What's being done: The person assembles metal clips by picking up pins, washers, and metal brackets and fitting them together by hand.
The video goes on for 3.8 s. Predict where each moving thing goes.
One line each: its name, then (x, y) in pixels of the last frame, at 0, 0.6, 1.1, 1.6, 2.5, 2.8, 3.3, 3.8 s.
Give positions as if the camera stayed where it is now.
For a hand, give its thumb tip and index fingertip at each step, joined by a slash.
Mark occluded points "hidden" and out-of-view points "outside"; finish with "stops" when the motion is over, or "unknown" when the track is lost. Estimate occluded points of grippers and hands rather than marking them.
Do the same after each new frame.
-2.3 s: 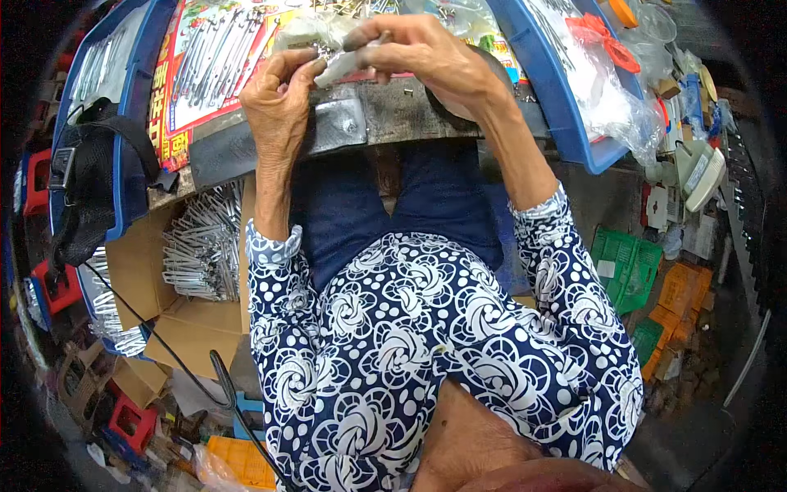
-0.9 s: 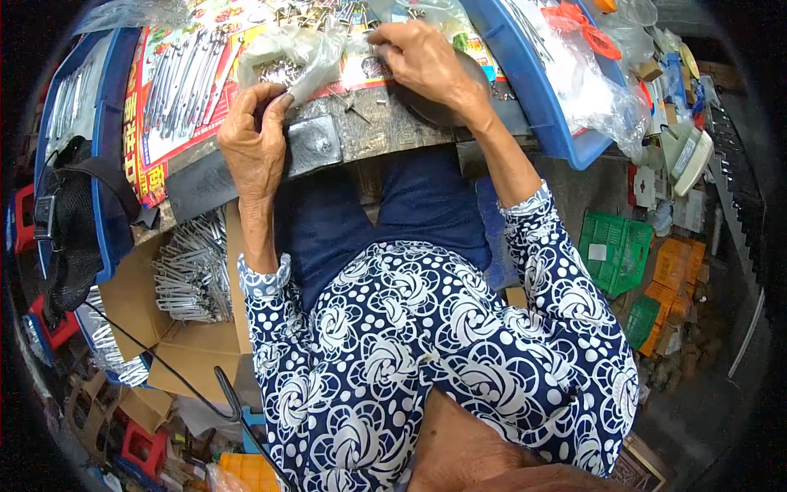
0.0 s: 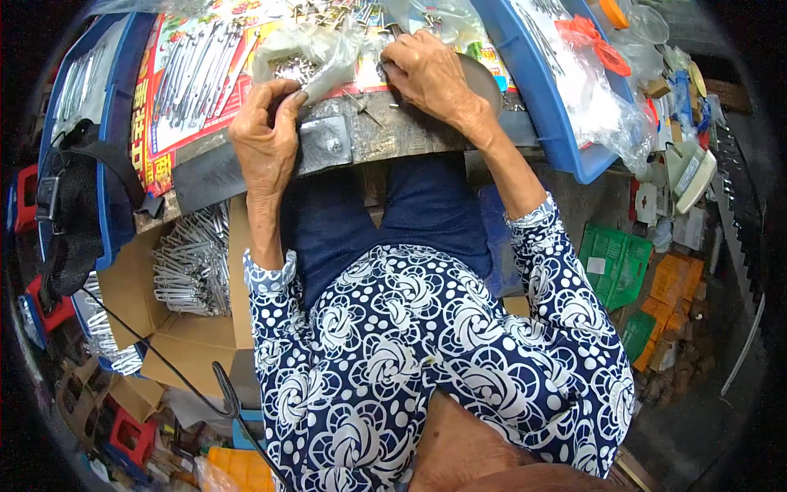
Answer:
small metal pin fitting: (384, 61) (318, 76) (300, 86) (308, 86) (313, 98) (307, 102) (303, 105) (313, 105)
right hand: (392, 65)/(395, 61) (328, 78)/(330, 73) (312, 89)/(314, 82) (327, 91)/(321, 79) (327, 102)/(322, 91) (320, 105)/(317, 95) (320, 105)/(317, 99) (323, 111)/(320, 98)

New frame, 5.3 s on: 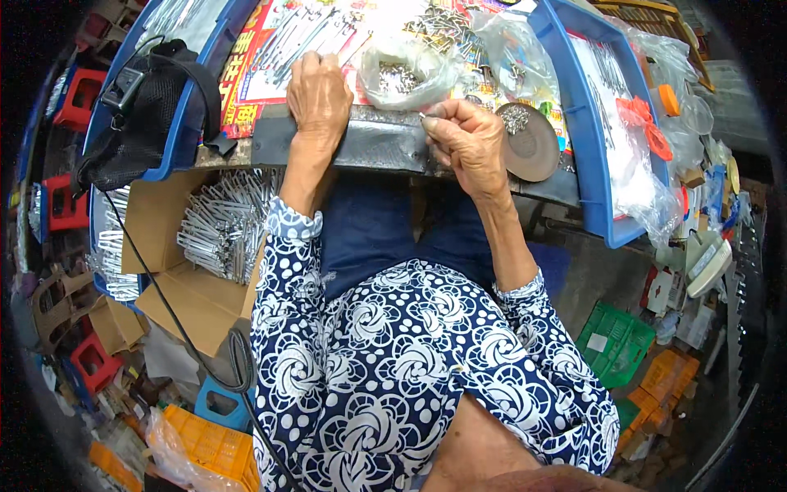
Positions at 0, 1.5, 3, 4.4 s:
long flat metal bracket: hidden (319, 128) (414, 153) (419, 131)
small metal pin fitting: (422, 116) (442, 109) (425, 132) hidden
left hand: (336, 74)/(334, 64) (311, 87)/(321, 89) (411, 126)/(427, 132) (421, 133)/(422, 126)
right hand: (429, 123)/(430, 121) (450, 117)/(450, 114) (436, 134)/(431, 129) (436, 107)/(428, 109)

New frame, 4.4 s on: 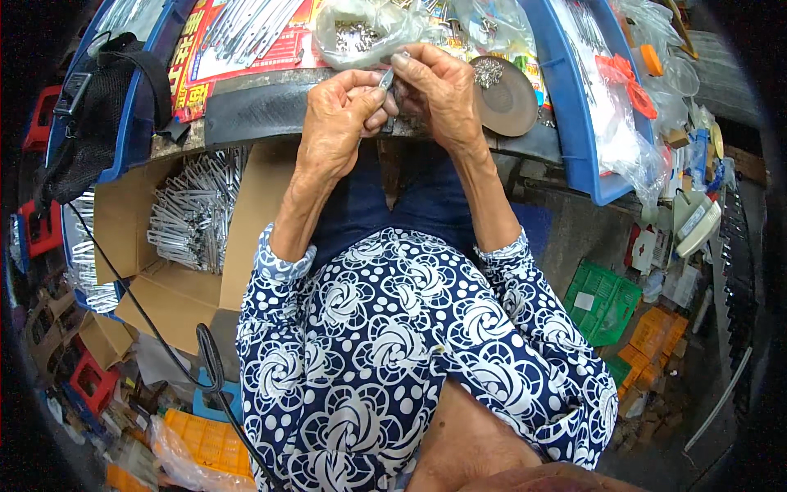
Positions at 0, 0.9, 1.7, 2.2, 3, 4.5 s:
long flat metal bracket: (382, 89) (314, 86) (335, 78) (347, 91) (361, 74) (374, 74)
thin metal pin: hidden (398, 71) (398, 63) (375, 82) (374, 86) (380, 83)
left hand: (385, 90)/(386, 84) (320, 86)/(322, 77) (333, 83)/(339, 74) (342, 76)/(360, 71) (362, 80)/(369, 69) (366, 81)/(372, 70)
right hand: (400, 61)/(391, 64) (407, 72)/(402, 63) (401, 71)/(404, 64) (383, 87)/(378, 76) (383, 95)/(376, 81) (387, 85)/(383, 80)

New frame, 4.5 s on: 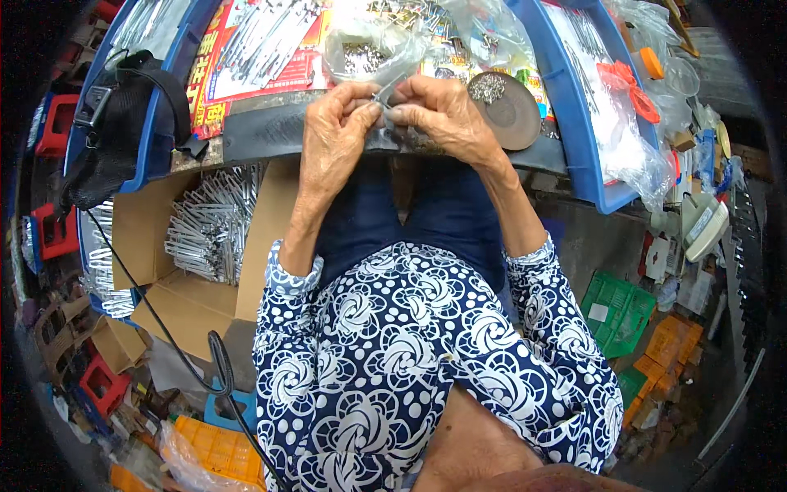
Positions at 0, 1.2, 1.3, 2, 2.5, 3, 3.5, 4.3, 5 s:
long flat metal bracket: (380, 101) (397, 85) (393, 89) (381, 112) (367, 102) (361, 103) (370, 103) (365, 101) (359, 100)
left hand: (373, 109)/(378, 97) (388, 95)/(393, 85) (383, 96)/(390, 87) (369, 115)/(374, 109) (357, 114)/(365, 103) (356, 117)/(361, 103) (364, 114)/(366, 104) (363, 108)/(364, 101) (356, 108)/(358, 101)
right hand: (392, 111)/(389, 107) (409, 105)/(396, 102) (409, 106)/(395, 106) (391, 131)/(386, 127) (388, 118)/(375, 115) (374, 123)/(375, 118) (381, 119)/(379, 115) (379, 121)/(377, 115) (374, 119)/(376, 118)

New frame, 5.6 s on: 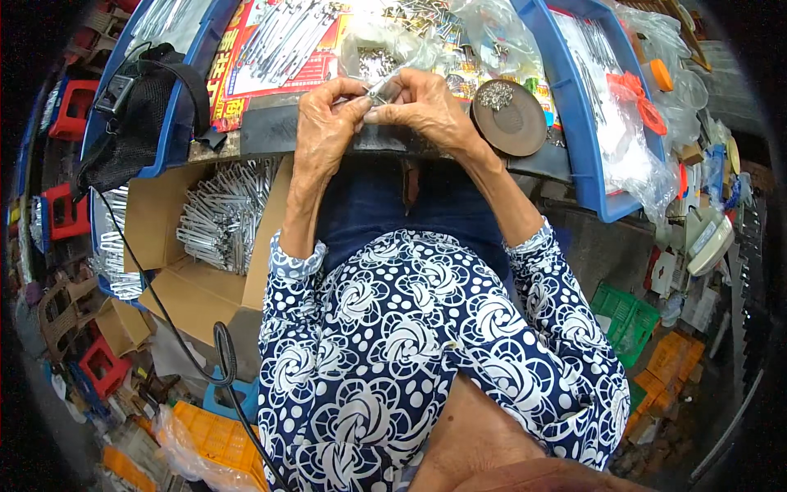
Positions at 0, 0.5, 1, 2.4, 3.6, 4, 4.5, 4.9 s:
long flat metal bracket: (371, 95) (368, 96) (362, 93) (372, 101) (349, 90) stops
left hand: (368, 102)/(369, 97) (366, 100)/(367, 97) (361, 98)/(362, 93) (371, 108)/(372, 100) (348, 97)/(340, 92) (347, 103)/(342, 96) (347, 99)/(343, 90) (347, 96)/(344, 87)
right hand: (378, 105)/(380, 105) (377, 109)/(383, 106) (378, 103)/(380, 105) (385, 104)/(389, 116) (482, 71)/(484, 70) (470, 72)/(473, 68) (465, 66)/(475, 67) (462, 67)/(470, 65)

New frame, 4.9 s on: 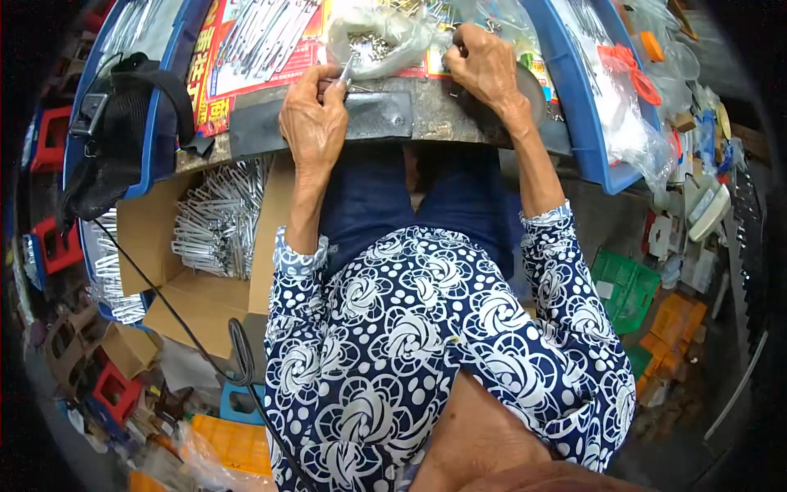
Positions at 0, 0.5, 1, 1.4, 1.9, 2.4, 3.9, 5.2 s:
long flat metal bracket: (343, 77) (348, 77) (346, 108) stops
small metal pin fitting: hidden (447, 48) (434, 69) (449, 65) (431, 75) (429, 74) (440, 76) (463, 84)
left hand: (340, 83)/(335, 74) (337, 86)/(333, 72) (424, 72)/(430, 57) (438, 70)/(443, 62) (422, 78)/(419, 73) (422, 79)/(418, 73) (434, 78)/(434, 73) (459, 85)/(461, 81)
right hand: (455, 46)/(462, 43) (452, 54)/(453, 48) (444, 66)/(436, 68) (465, 67)/(456, 72) (491, 32)/(490, 34) (483, 33)/(483, 31) (455, 77)/(451, 64) (473, 89)/(467, 89)

